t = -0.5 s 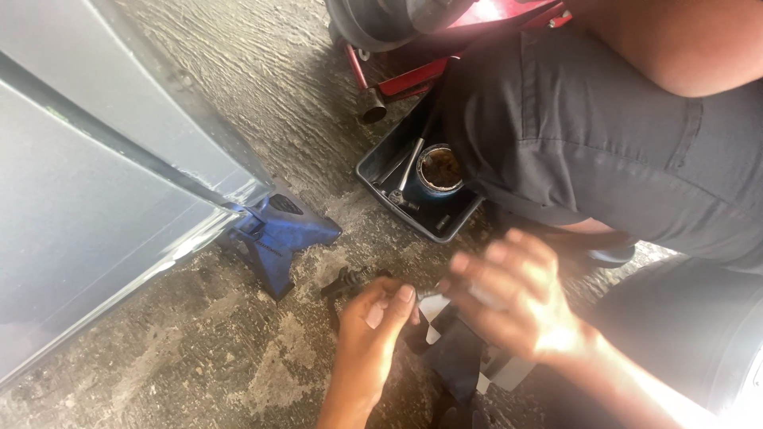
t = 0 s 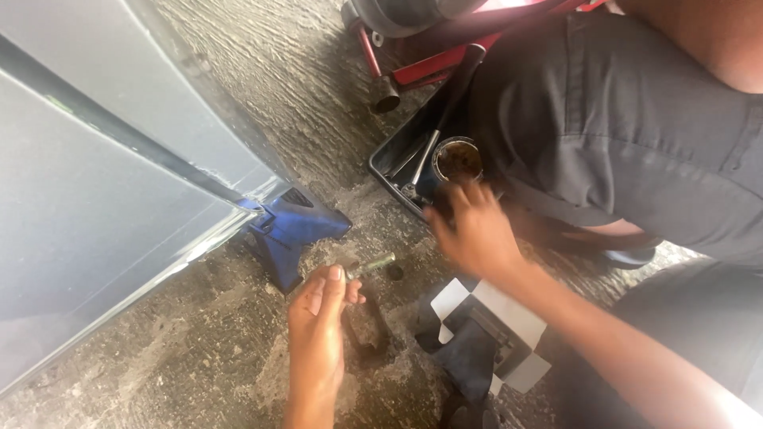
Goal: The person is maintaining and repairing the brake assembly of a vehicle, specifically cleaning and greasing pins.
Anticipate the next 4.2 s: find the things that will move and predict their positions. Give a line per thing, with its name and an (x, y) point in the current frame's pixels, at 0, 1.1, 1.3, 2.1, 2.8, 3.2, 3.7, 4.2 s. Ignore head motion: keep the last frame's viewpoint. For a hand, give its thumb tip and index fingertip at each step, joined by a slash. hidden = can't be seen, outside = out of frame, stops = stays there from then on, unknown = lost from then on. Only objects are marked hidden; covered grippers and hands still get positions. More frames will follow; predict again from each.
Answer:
metal brake caliper slide pin: (371, 266) (402, 268) (412, 269) (435, 287) (449, 296) (430, 293) (438, 290) (445, 288)
left hand: (339, 273)/(354, 273) (373, 284)/(389, 296) (384, 289)/(399, 297) (422, 305)/(409, 293) (436, 311)/(437, 300) (424, 292)/(433, 296) (418, 293)/(441, 322) (436, 289)/(441, 316)
right hand: (429, 214)/(449, 188) (438, 281)/(444, 240) (419, 342)/(419, 294) (456, 302)/(450, 285) (467, 298)/(467, 274) (461, 314)/(449, 301) (457, 317)/(448, 310) (445, 304)/(445, 280)

